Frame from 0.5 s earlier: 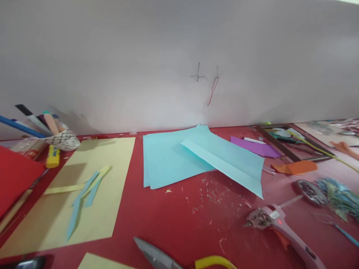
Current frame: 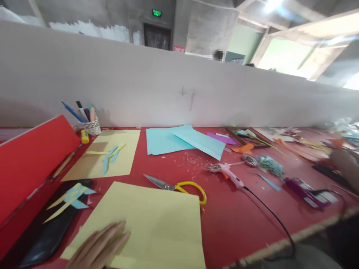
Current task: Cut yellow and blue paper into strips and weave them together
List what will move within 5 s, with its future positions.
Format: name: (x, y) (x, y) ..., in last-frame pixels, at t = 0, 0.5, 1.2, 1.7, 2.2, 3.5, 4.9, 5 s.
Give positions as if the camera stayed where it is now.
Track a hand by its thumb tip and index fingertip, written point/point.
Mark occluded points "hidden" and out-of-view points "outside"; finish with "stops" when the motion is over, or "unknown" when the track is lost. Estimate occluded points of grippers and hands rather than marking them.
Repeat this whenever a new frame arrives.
large yellow paper sheet: hidden (147, 219) (142, 232) (144, 233) (145, 234) (151, 260) outside outside
pink hot glue gun: (227, 173) (227, 173) (227, 173) (226, 169) (230, 165) (230, 169) stops

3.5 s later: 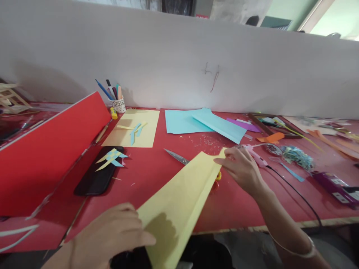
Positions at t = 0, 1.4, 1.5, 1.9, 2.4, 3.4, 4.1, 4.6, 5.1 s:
large yellow paper sheet: (177, 205) (164, 221) (164, 221) (166, 225) (167, 227) (166, 226) (168, 221) (167, 221) (168, 213)
left hand: outside/(156, 235) (173, 153)/(168, 160) (174, 153)/(170, 160) (186, 147)/(179, 156) (187, 148)/(181, 158) (184, 151)/(177, 159) (176, 145)/(170, 154) (178, 147)/(171, 156) (171, 142)/(164, 152)
right hand: (222, 160)/(214, 163) (184, 156)/(190, 162) (185, 155)/(190, 162) (186, 153)/(189, 161) (186, 150)/(189, 159) (182, 152)/(186, 160) (183, 154)/(185, 165) (180, 158)/(186, 169) (181, 159)/(186, 170)

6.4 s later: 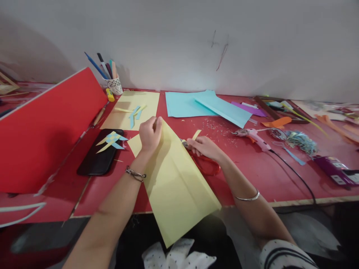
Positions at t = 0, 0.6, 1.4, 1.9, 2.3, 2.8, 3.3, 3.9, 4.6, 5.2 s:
large yellow paper sheet: (175, 182) (175, 184) (175, 179) (175, 176) (171, 171) (172, 174) (171, 170) (172, 168) stops
long yellow paper strip: (195, 136) (193, 134) (198, 138) (195, 138) (199, 137) (199, 138) (195, 136) (209, 140) (216, 144) (224, 151)
left hand: (160, 118)/(155, 130) (163, 119)/(157, 132) (155, 116)/(152, 129) (152, 113)/(148, 128) (143, 112)/(143, 126) (146, 114)/(146, 127) (140, 111)/(141, 125) (140, 113)/(141, 126) (138, 114)/(139, 126) (137, 114)/(139, 126)
right hand: (188, 140)/(190, 151) (185, 144)/(190, 153) (185, 137)/(188, 153) (183, 146)/(187, 157) (188, 151)/(194, 161) (182, 149)/(193, 157) (184, 145)/(190, 156) (193, 143)/(199, 157) (197, 152)/(197, 161) (195, 154)/(203, 167)

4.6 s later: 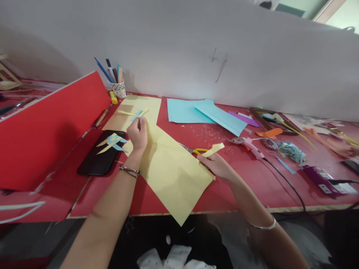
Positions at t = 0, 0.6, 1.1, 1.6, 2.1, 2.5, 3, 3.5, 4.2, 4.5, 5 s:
large yellow paper sheet: (171, 171) (171, 169) (171, 171) (172, 168) (172, 168) (172, 167) (172, 166) (173, 166) (172, 165) (178, 165) (185, 167)
long yellow paper strip: (214, 149) (221, 157) (216, 146) (222, 151) (228, 157) (234, 159) (235, 164) (238, 165) (247, 167) (261, 174) (223, 185)
left hand: (142, 117)/(142, 129) (141, 118)/(143, 129) (141, 117)/(141, 129) (141, 117)/(142, 129) (139, 117)/(141, 129) (140, 117)/(141, 128) (139, 117)/(141, 129) (141, 117)/(142, 129) (139, 118)/(141, 128) (147, 121)/(149, 130) (173, 143)/(173, 123)
right hand: (197, 157)/(196, 165) (194, 158)/(202, 171) (202, 158)/(207, 172) unknown

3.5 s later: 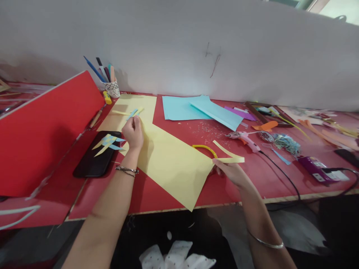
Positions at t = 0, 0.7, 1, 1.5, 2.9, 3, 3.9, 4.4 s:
large yellow paper sheet: (171, 164) (170, 162) (176, 162) (183, 164) stops
long yellow paper strip: (234, 159) (243, 160) (256, 167) (219, 179) (167, 147) (166, 154) (186, 141) (183, 137)
left hand: (135, 116)/(137, 128) (134, 117)/(136, 127) (143, 119)/(145, 128) (170, 140)/(169, 120) (161, 130)/(168, 127) (164, 132)/(170, 131) (181, 147)/(178, 153) (172, 136)/(168, 139)
right hand: (212, 158)/(221, 173) (227, 159)/(222, 168) (238, 167)/(238, 176) (209, 209)/(211, 220) (173, 161)/(181, 169) (174, 160)/(182, 167) (197, 134)/(201, 139) (198, 134)/(201, 138)

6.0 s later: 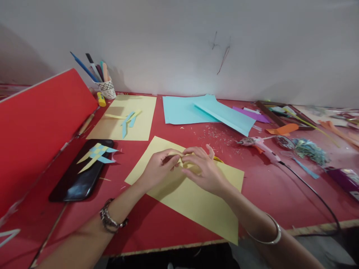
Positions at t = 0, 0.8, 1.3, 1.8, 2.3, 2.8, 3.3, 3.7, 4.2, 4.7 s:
long yellow paper strip: (181, 161) (179, 161) (183, 160) (183, 159) (185, 159) (184, 159) (184, 158) (185, 157) (183, 154) (182, 151)
left hand: (181, 156)/(182, 161) (178, 152)/(178, 162) (183, 160)/(185, 173) (181, 156)/(181, 163) (182, 159)/(179, 159) (180, 158)/(179, 163) (178, 155)/(178, 159) (177, 154)/(176, 160) (174, 150)/(173, 157) (165, 144)/(165, 150)
right hand: (182, 167)/(181, 166) (182, 166)/(183, 172) (185, 159)/(186, 169) (185, 161)/(187, 168) (188, 162)/(195, 169) (188, 161)/(195, 169) (189, 159)/(196, 166) (190, 157)/(191, 154) (190, 154)/(192, 159) (197, 150)/(198, 155)

